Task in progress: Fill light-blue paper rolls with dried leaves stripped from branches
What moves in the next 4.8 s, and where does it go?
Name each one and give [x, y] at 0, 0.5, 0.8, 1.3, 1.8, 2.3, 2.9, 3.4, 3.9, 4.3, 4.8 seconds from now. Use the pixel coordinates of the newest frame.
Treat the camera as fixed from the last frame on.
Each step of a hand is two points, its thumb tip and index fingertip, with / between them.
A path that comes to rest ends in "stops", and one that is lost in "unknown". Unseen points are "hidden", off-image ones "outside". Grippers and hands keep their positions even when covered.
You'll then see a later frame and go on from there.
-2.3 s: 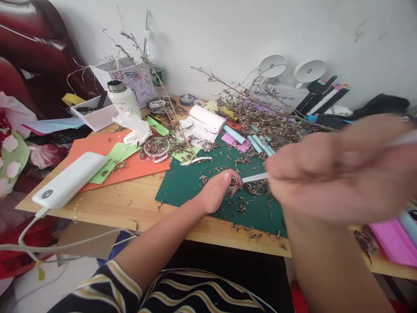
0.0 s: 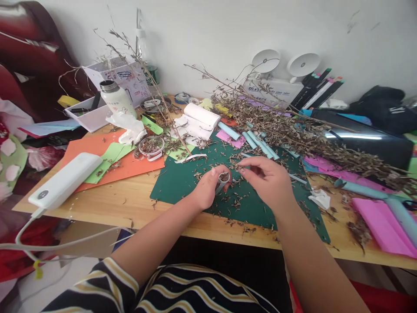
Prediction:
light-blue paper roll: [223, 179] hidden hidden hidden hidden hidden [223, 188] [224, 181] hidden hidden hidden
left hand: [215, 167]/[228, 184] [227, 171]/[226, 185] [228, 173]/[226, 187] [223, 174]/[226, 181] [222, 171]/[230, 183] [229, 173]/[228, 184] [229, 171]/[229, 184] [219, 168]/[230, 184] [220, 170]/[223, 186] [228, 175]/[224, 187] [227, 174]/[224, 185]
right hand: [243, 169]/[239, 166] [235, 181]/[226, 182] [237, 177]/[230, 172] [232, 175]/[231, 169] [226, 179]/[223, 165] [258, 174]/[257, 159] [240, 183]/[239, 181] [236, 180]/[233, 184] [233, 183]/[222, 181] [232, 174]/[228, 167] [234, 184]/[225, 176]

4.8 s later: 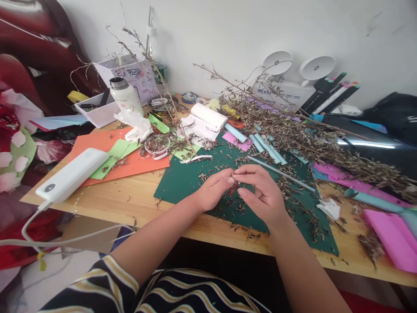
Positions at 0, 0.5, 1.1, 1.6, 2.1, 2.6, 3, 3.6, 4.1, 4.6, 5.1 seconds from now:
left hand: [235, 178]/[231, 189] [241, 180]/[237, 188] [247, 186]/[241, 190] [238, 180]/[235, 187] [237, 181]/[233, 191] [237, 186]/[236, 192] [234, 186]/[234, 191] [234, 184]/[234, 191] [240, 175]/[234, 192] [241, 181]/[243, 186] [237, 180]/[235, 190]
right hand: [242, 189]/[234, 180] [239, 186]/[234, 182] [243, 178]/[242, 186] [249, 175]/[238, 173] [227, 170]/[229, 181] [253, 168]/[247, 163] [240, 186]/[236, 183] [231, 184]/[224, 162] [235, 187]/[231, 169] [303, 180]/[296, 165] [231, 188]/[234, 173]

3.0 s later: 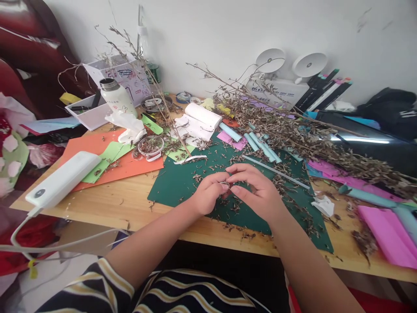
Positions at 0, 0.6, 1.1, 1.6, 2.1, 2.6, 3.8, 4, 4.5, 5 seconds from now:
thin translucent stick: [276, 171] [276, 171] [276, 171] [276, 171] [276, 171] [276, 171] [309, 132] [346, 122] [315, 130] [297, 137]
left hand: [226, 188]/[226, 193] [225, 185]/[226, 192] [230, 176]/[226, 193] [232, 182]/[235, 187] [229, 181]/[227, 191] [229, 174]/[229, 190] [215, 172]/[238, 188] [213, 171]/[238, 187] [213, 170]/[232, 194] [226, 181]/[232, 189]
right hand: [232, 187]/[227, 184] [222, 185]/[216, 163] [227, 188]/[222, 170] [292, 180]/[285, 164] [222, 190]/[224, 175] [225, 184]/[220, 167] [299, 140]/[296, 136] [340, 129]/[342, 124] [322, 124]/[272, 161] [299, 157]/[281, 152]

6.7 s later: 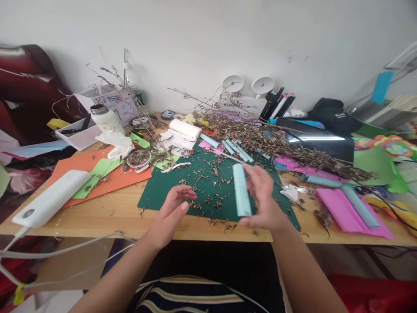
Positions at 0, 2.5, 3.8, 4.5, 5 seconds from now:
light-blue paper roll: [322, 181] [322, 181] [253, 164] [202, 162] [206, 186]
left hand: [186, 201]/[190, 190] outside [175, 204]/[179, 202] [213, 169]/[208, 167] [217, 202]/[211, 185]

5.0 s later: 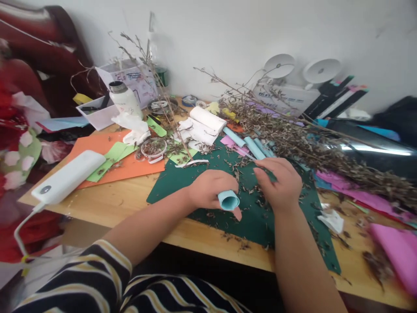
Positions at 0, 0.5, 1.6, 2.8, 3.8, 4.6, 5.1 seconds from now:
light-blue paper roll: [228, 200] [229, 189] [239, 184] [236, 178] [236, 177] [221, 166] [205, 158]
left hand: [242, 224]/[234, 197] [249, 212]/[240, 194] [246, 186]/[241, 173] [240, 180]/[240, 166] [242, 181]/[239, 168] [231, 173]/[230, 157] [206, 156]/[206, 143]
right hand: [256, 169]/[252, 164] [253, 174]/[248, 168] [313, 223]/[318, 211] [278, 211]/[302, 205] [226, 261]/[226, 242] [196, 192]/[200, 175] [235, 164]/[241, 146]

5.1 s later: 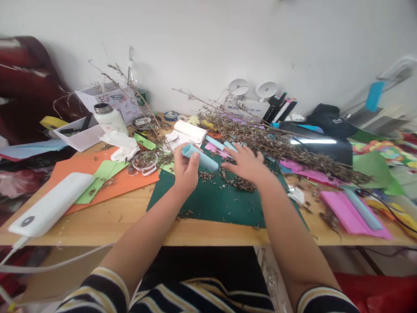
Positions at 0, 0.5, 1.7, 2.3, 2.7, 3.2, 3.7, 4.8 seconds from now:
light-blue paper roll: [200, 157] [232, 188] [227, 184] [223, 185] hidden hidden hidden [217, 181]
clump of dried leaves: [241, 182] hidden [233, 162] [222, 168] [222, 172] [225, 170] [224, 168] [223, 161]
left hand: [200, 158]/[198, 149] [243, 198]/[235, 187] [238, 192]/[223, 182] [234, 190]/[221, 183] [229, 186]/[224, 172] [226, 180]/[227, 175] [220, 176]/[221, 177] [220, 167]/[215, 164]

